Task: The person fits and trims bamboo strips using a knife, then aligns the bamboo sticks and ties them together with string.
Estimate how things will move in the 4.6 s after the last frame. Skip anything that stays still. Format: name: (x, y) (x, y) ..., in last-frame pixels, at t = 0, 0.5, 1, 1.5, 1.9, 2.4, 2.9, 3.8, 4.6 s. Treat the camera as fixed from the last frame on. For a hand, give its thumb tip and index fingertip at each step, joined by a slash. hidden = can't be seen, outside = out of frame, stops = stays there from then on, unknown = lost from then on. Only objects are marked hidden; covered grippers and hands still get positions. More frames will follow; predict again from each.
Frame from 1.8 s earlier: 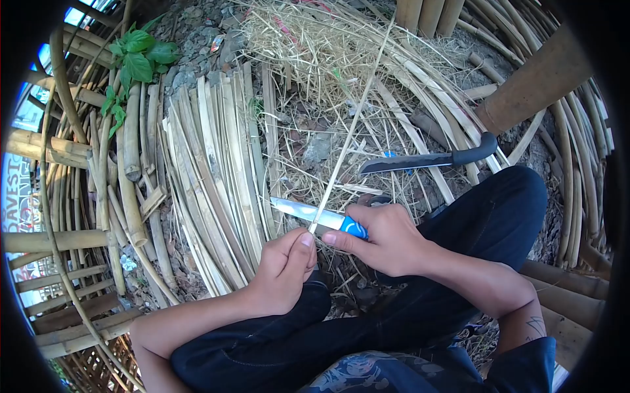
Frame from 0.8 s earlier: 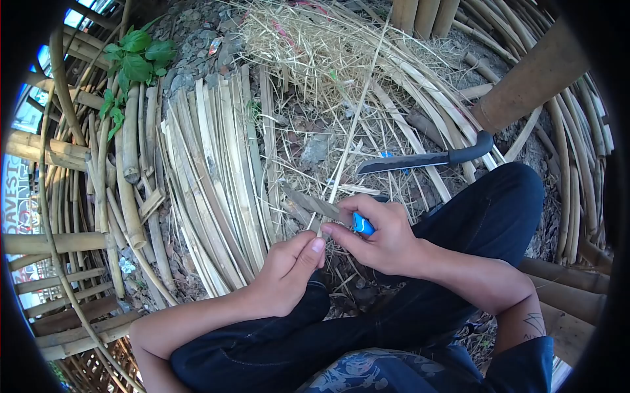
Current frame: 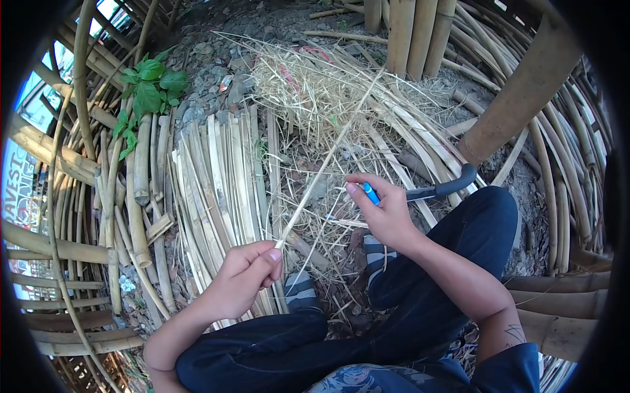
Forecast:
small blue-handled knife: (368, 191) (353, 161) (347, 118) (254, 153) (92, 82) outside (333, 75) (284, 226) (286, 231)
long flat bamboo strip: (330, 157) (330, 193) (285, 148) (213, 192) hidden outside (283, 100) (347, 147) (346, 155)
left hand: (276, 251)/(275, 278) (256, 349)/(248, 364) (183, 321)/(182, 331) (108, 346)/(112, 354) unknown
right hand: (351, 188)/(348, 182) (333, 157)/(334, 170) (327, 135)/(324, 124) (247, 167)/(246, 162) (76, 105)/(94, 124) outside/(187, 1) (289, 85)/(287, 97) (284, 229)/(294, 250) (292, 230)/(298, 245)

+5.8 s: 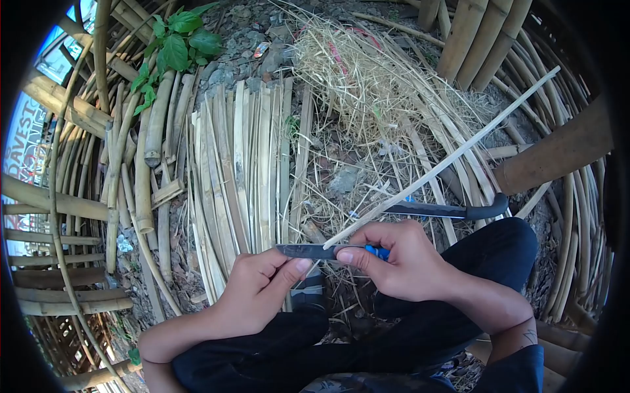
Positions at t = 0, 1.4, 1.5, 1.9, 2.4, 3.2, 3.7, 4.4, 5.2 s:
small blue-handled knife: (340, 253) (328, 224) (328, 223) (346, 236) (346, 232) (345, 241) (341, 253) (349, 261) (353, 246)
long flat bamboo strip: (428, 177) (353, 131) (352, 129) (408, 143) (407, 137) (418, 151) (427, 166) (403, 206) (402, 189)
left hand: (305, 260)/(303, 273) (323, 255)/(328, 251) (324, 255)/(328, 251) (319, 263)/(326, 275) (315, 256)/(319, 268) (312, 260)/(315, 270) (315, 274)/(316, 291) (294, 285)/(290, 309) (305, 279)/(302, 298)
right hand: (344, 256)/(354, 255) (321, 240)/(358, 237) (322, 239)/(357, 237) (332, 253)/(386, 234) (336, 243)/(377, 232) (340, 263)/(358, 264) (338, 276)/(339, 287) (349, 279)/(352, 284) (344, 264)/(375, 266)

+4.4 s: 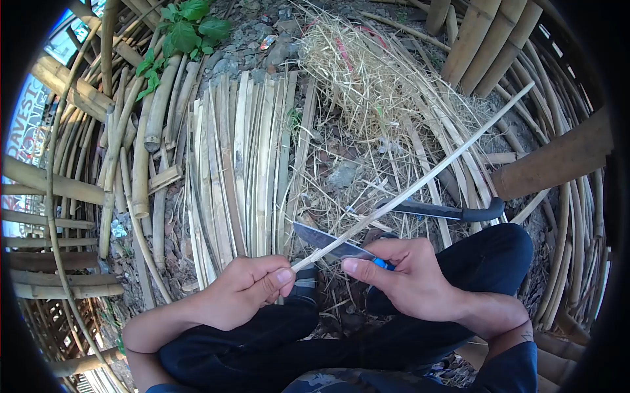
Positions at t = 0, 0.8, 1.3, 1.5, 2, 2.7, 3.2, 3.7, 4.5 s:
small blue-handled knife: (346, 251) (351, 235) (349, 234) (349, 233) (348, 235) (325, 277) (364, 249) (362, 236) (362, 236)
long flat bamboo strip: (404, 196) (403, 180) (398, 187) (399, 187) (398, 188) (402, 156) (298, 89) (295, 81) (266, 37)
tied pair of thin bamboo sticks: hidden hidden hidden hidden hidden hidden (372, 173) (393, 154) (461, 46)
left hand: (291, 270)/(286, 295) (303, 264)/(298, 285) (305, 265)/(301, 284) (306, 265)/(301, 284) (305, 264)/(301, 282) (296, 251)/(297, 271) (238, 198)/(244, 223) (237, 188)/(256, 188) (225, 160)/(244, 166)
right hand: (348, 266)/(350, 273) (342, 251)/(373, 255) (345, 253)/(374, 253) (346, 251)/(371, 256) (347, 251)/(369, 255) (328, 278)/(351, 283) (359, 258)/(369, 249) (404, 195)/(412, 183) (480, 73)/(481, 76)

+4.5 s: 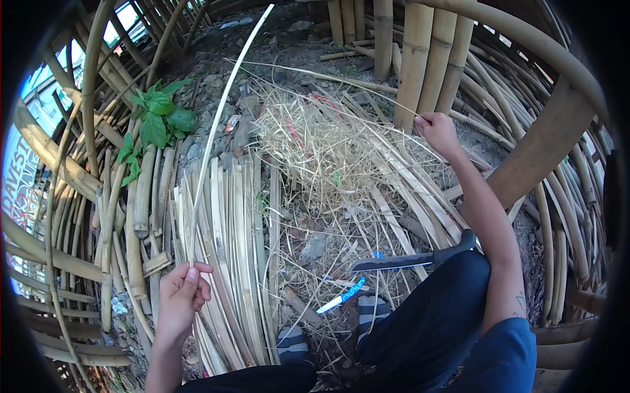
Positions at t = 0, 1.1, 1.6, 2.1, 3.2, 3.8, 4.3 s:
long flat bamboo strip: (207, 157) (177, 122) (144, 144) (109, 166) (172, 183) (171, 181) (178, 178)
tied pair of thin bamboo sticks: (384, 108) outside (98, 2) (67, 206) (108, 290) (107, 277) (121, 287)
left hand: (195, 267)/(210, 269) (165, 234)/(180, 238) (140, 255)/(155, 243) (101, 196)/(143, 199) (156, 276)/(206, 284) (166, 279)/(201, 283) (175, 283)/(193, 282)
right hand: (417, 120)/(420, 121) (388, 87)/(375, 97) (293, 208)/(291, 198) (291, 238)/(286, 231) (220, 296)/(202, 287) (216, 283)/(194, 278) (202, 248)/(186, 216)

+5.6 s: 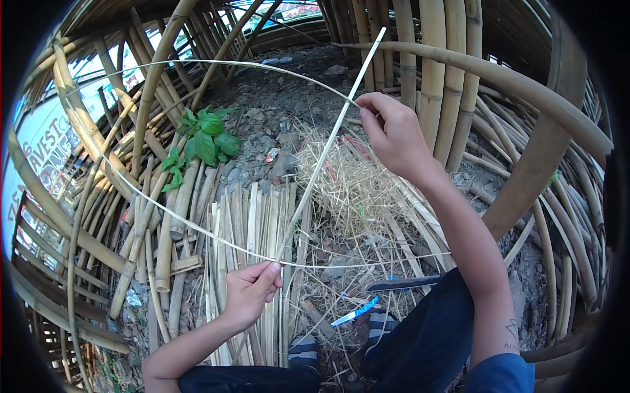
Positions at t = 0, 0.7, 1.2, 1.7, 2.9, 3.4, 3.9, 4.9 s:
long flat bamboo strip: (315, 175) (297, 178) (262, 170) (241, 172) (228, 168) (217, 167) (224, 166) (216, 156)
tied pair of thin bamboo sticks: (295, 169) (250, 170) (258, 165) (242, 185) (222, 193) stops
left hand: (275, 264)/(282, 281) (266, 260)/(275, 263) (250, 240)/(257, 236) (238, 231)/(250, 228) (224, 225)/(236, 232) (218, 223)/(226, 228) (221, 226)/(230, 232) (216, 219)/(228, 241)
right hand: (366, 110)/(363, 103) (347, 127)/(347, 133) (328, 149)/(330, 147) (276, 167)/(273, 133) (327, 239)/(308, 229) (347, 217)/(331, 214) (351, 214)/(336, 212) (230, 172)/(234, 162)

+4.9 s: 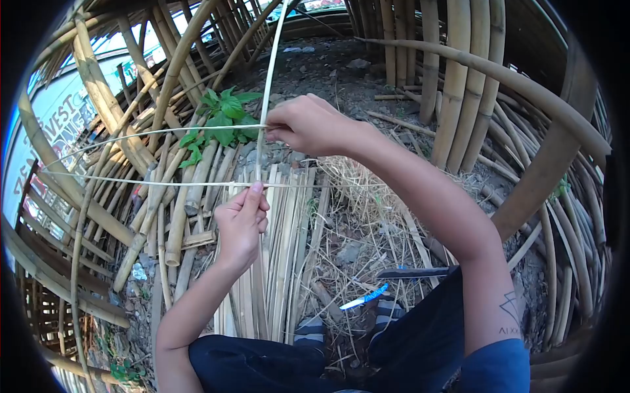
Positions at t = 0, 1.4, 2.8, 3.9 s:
long flat bamboo strip: (263, 123) (266, 127) (293, 110) (228, 133)
tied pair of thin bamboo sticks: (262, 155) (264, 133) (292, 99) (228, 99)
left hand: (256, 182)/(265, 205) (260, 185)/(268, 209) (272, 209)/(281, 233) (232, 175)/(240, 189)
right hand: (275, 139)/(278, 131) (288, 81)/(291, 79) outside (405, 182)/(404, 180)

